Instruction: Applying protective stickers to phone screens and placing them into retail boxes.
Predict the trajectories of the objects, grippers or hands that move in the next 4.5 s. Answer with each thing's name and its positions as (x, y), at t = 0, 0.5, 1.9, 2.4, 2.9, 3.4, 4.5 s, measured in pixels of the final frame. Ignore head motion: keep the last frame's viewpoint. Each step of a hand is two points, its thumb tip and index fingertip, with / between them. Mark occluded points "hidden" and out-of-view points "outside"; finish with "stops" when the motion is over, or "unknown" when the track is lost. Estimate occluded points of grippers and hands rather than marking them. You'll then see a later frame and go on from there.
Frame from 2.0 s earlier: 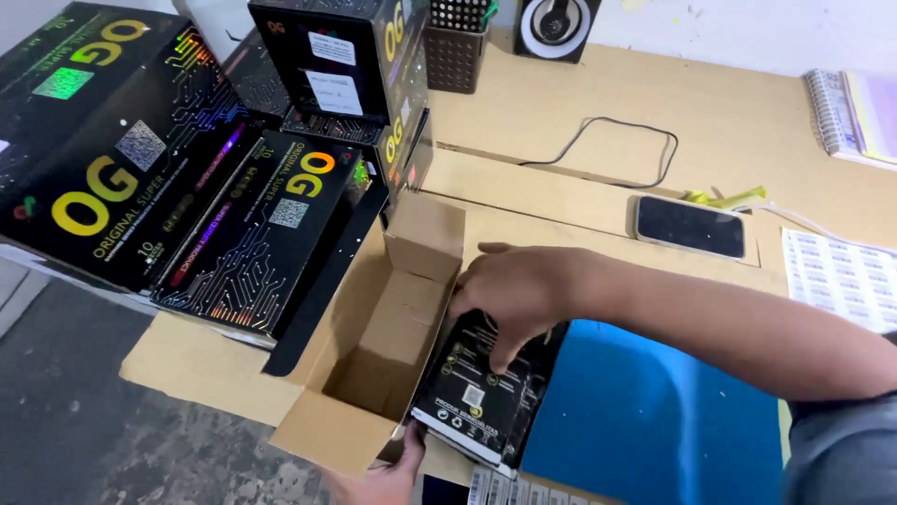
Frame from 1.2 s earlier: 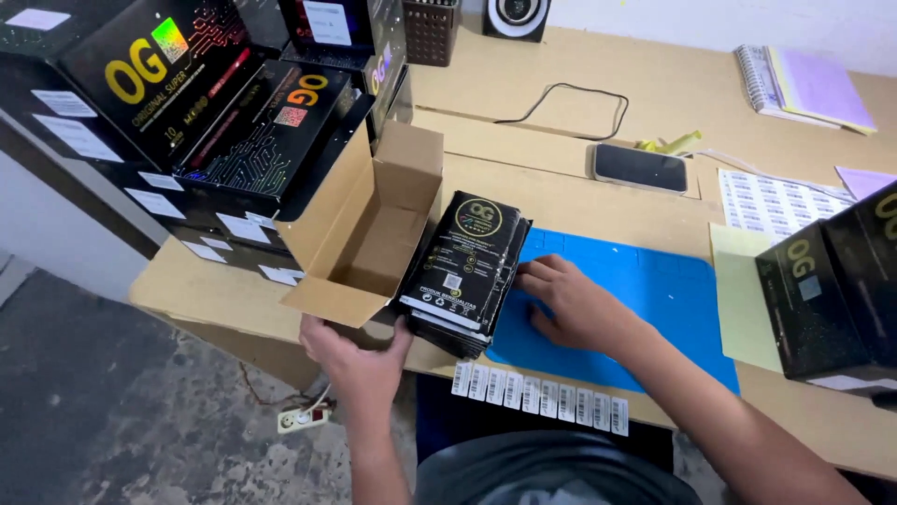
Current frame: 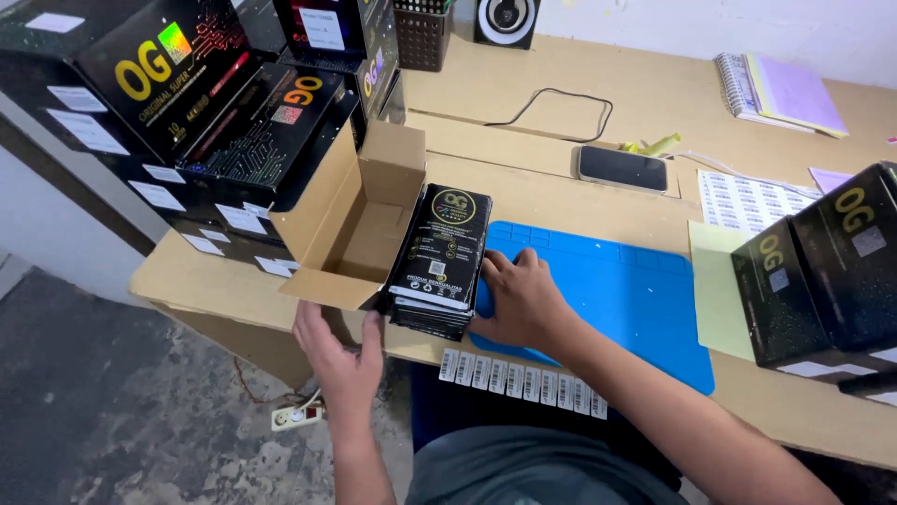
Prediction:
black OG sleeve: (442, 247) (440, 249) (658, 281) (676, 387) (641, 425) (671, 437) (578, 328)
phone screen with orange flex cable: hidden hidden hidden hidden hidden (746, 453) (649, 373)
left hand: (370, 313)/(318, 285) (361, 311)/(321, 295) (405, 376)/(388, 364) (647, 436)/(635, 331) (596, 447)/(619, 381) (594, 460)/(645, 383) (614, 439)/(648, 391)
right hand: (461, 318)/(474, 263) (489, 299)/(478, 267) (636, 340)/(635, 312) (643, 456)/(648, 398) (733, 459)/(720, 448) (711, 468)/(684, 458) (748, 425)/(712, 405)

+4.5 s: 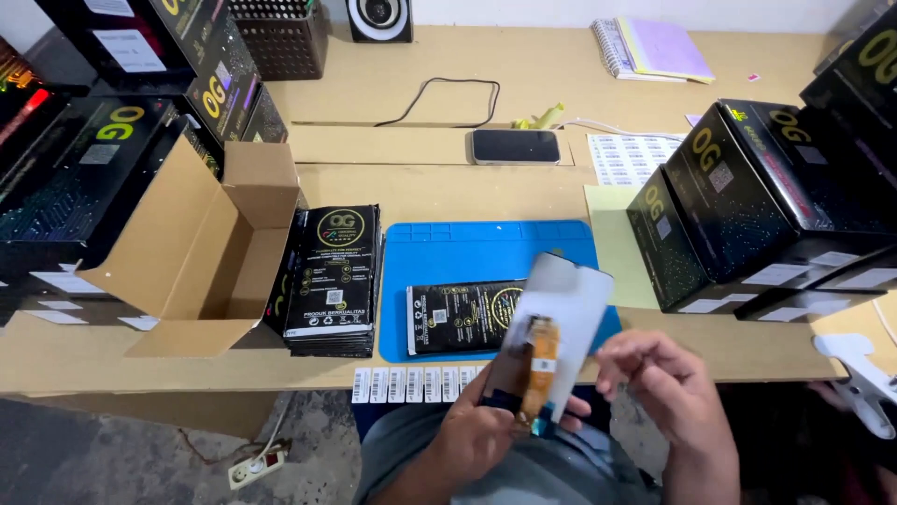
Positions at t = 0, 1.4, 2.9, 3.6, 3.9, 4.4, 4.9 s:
phone screen with orange flex cable: (548, 341) (500, 312) (495, 325) (495, 323) (492, 315) (503, 313) (554, 325)
left hand: (520, 417)/(553, 358) (484, 383)/(508, 321) (510, 416)/(476, 321) (505, 403)/(479, 323) (502, 389)/(476, 323) (514, 385)/(486, 316) (522, 395)/(535, 332)
right hand: (644, 370)/(613, 358) (549, 480)/(507, 428) (529, 458)/(528, 420) (550, 461)/(543, 398) (542, 428)/(558, 379) (525, 407)/(557, 342) (560, 416)/(556, 344)

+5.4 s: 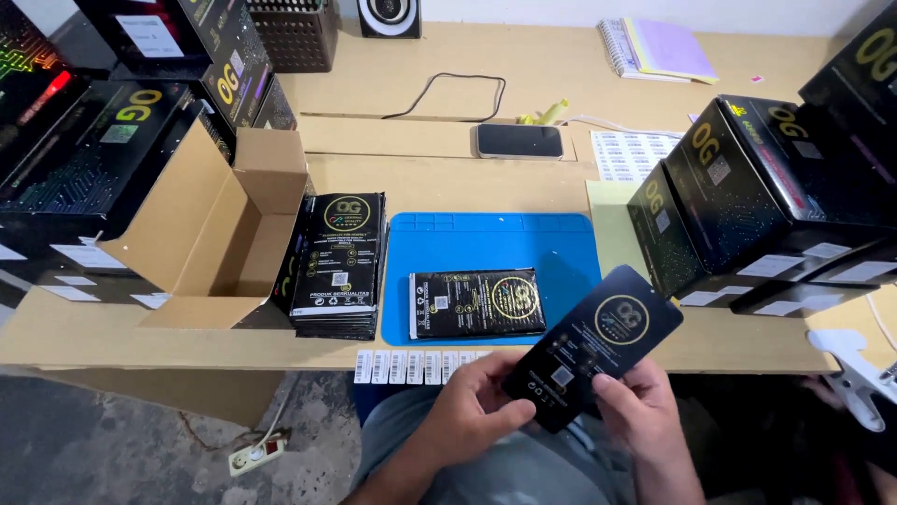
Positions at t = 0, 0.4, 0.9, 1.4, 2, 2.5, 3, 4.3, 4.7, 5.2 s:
phone screen with orange flex cable: (593, 348) (581, 337) (550, 305) (508, 261) (496, 268) (492, 266) (512, 277) (534, 306) (506, 284) (522, 255)
clear protective film with gold logo: (593, 348) (581, 337) (546, 315) (553, 407) (571, 377) (445, 405) (463, 425) (534, 306) (506, 284) (522, 255)
left hand: (535, 406)/(544, 363) (543, 400)/(553, 385) (525, 378)/(536, 353) (495, 336)/(503, 299) (485, 338)/(499, 299) (466, 310)/(479, 322) (475, 342)/(501, 343) (490, 379)/(500, 357) (494, 363)/(487, 324) (514, 334)/(500, 280)
right hand: (601, 376)/(588, 366) (655, 286)/(642, 279) (556, 324)/(558, 318) (625, 457)/(623, 453) (650, 401)/(647, 402) outside/(423, 485) outside/(474, 491) (587, 358)/(558, 294) (548, 349)/(530, 317) (519, 339)/(523, 295)

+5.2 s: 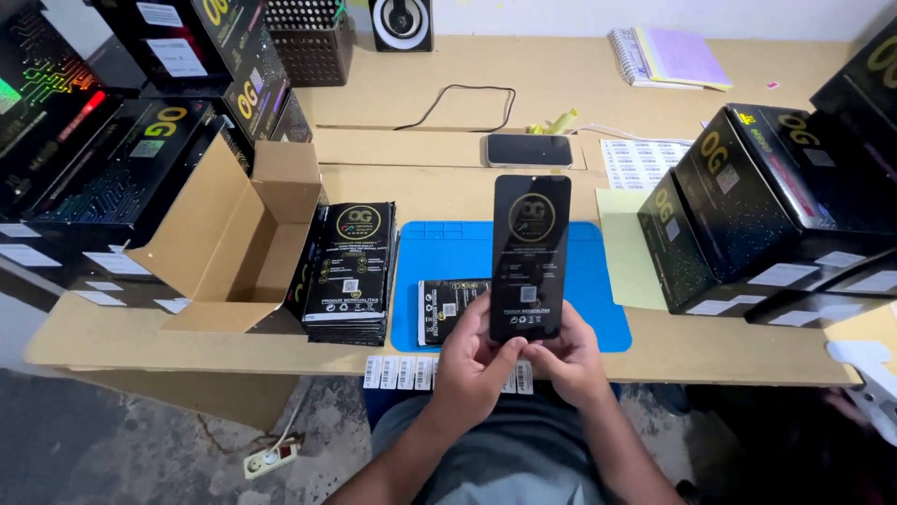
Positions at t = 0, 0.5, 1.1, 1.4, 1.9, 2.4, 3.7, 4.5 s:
phone screen with orange flex cable: (528, 260) (539, 263) (531, 263) (556, 275) (546, 272) (532, 268) (555, 279) (548, 286)
clear protective film with gold logo: (528, 260) (539, 263) (531, 263) (556, 275) (546, 272) (532, 268) (555, 279) (548, 286)
left hand: (520, 338)/(506, 284) (532, 338)/(521, 292) (535, 341)/(521, 296) (532, 346)/(527, 303) (533, 348)/(525, 304) (532, 344)/(519, 304) (536, 350)/(533, 313) (546, 362)/(526, 293)
right hand: (526, 343)/(531, 300) (549, 328)/(535, 321) (526, 339)/(528, 316) (531, 338)/(522, 328) (559, 315)/(529, 316) (550, 324)/(536, 296) (608, 292)/(560, 283) (525, 354)/(513, 343)

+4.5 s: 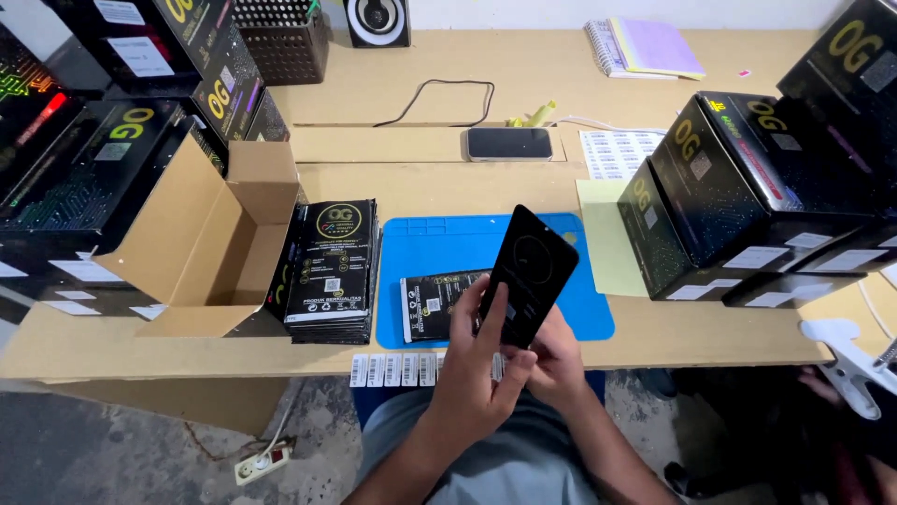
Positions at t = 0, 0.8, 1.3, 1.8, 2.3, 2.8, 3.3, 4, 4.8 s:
phone screen with orange flex cable: (527, 278) (431, 273) (446, 281) (446, 280) (459, 287) (514, 310) (523, 315) (517, 314) (496, 306)
white barcode sticker: hidden (506, 368) (506, 368) (506, 366) (530, 377) (558, 325) (531, 295) (522, 292) (511, 279)
left hand: (527, 353)/(504, 285) (449, 367)/(442, 283) (450, 395)/(468, 301) (447, 368)/(471, 301) (450, 360)/(474, 302) (483, 386)/(519, 330) (490, 398)/(527, 343) (478, 399)/(519, 339) (488, 384)/(505, 327)
right hand: (507, 346)/(496, 335) (557, 394)/(527, 391) (572, 417)/(525, 382) (576, 396)/(520, 382) (609, 407)/(546, 403) (567, 330)/(606, 351) (531, 298)/(570, 320) (542, 286)/(596, 277) (604, 460)/(568, 434)

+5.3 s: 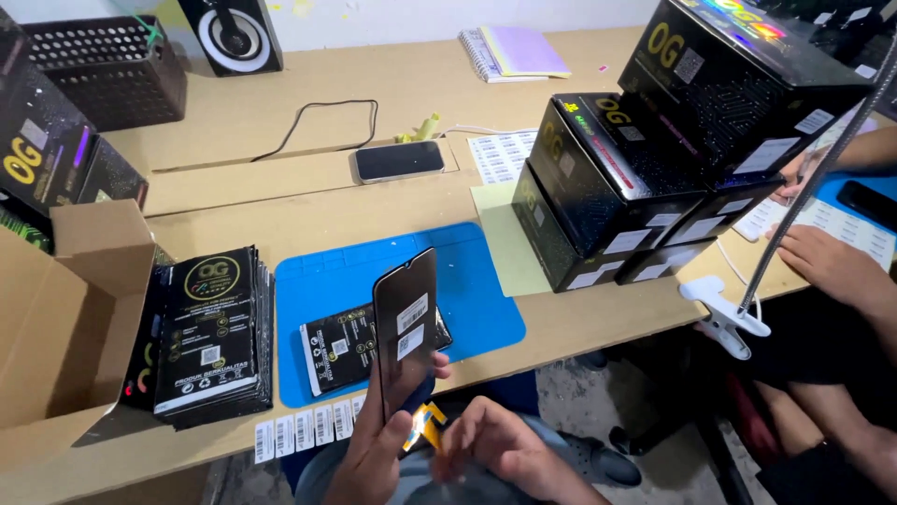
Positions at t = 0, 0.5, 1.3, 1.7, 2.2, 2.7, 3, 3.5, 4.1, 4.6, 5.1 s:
black OG sleeve: (369, 342) (369, 342) (377, 346) (389, 381) (464, 418) (418, 402) (405, 361) (425, 364) (509, 274) stops
phone screen with orange flex cable: (406, 337) (517, 349) (558, 343) (584, 339) (572, 351) hidden hidden hidden hidden hidden hidden
clear protective film with gold logo: hidden (517, 349) (558, 343) (584, 339) (572, 351) hidden hidden hidden hidden hidden hidden
left hand: (405, 405)/(438, 358) (480, 413)/(496, 350) (415, 374)/(379, 302) (424, 406)/(405, 331) (488, 463)/(461, 358) (461, 459)/(390, 342) (416, 402)/(337, 336) (431, 408)/(366, 341) (260, 466)/(268, 458) (231, 434)/(185, 395) (243, 420)/(204, 382)
right hand: (500, 446)/(468, 443) (541, 392)/(498, 343) (566, 367)/(552, 353) (590, 361)/(583, 328) (559, 385)/(547, 366) (469, 485)/(445, 369) (467, 431)/(452, 392) (477, 420)/(470, 381) (542, 308)/(531, 290) (528, 330)/(529, 299) (525, 324)/(532, 294)

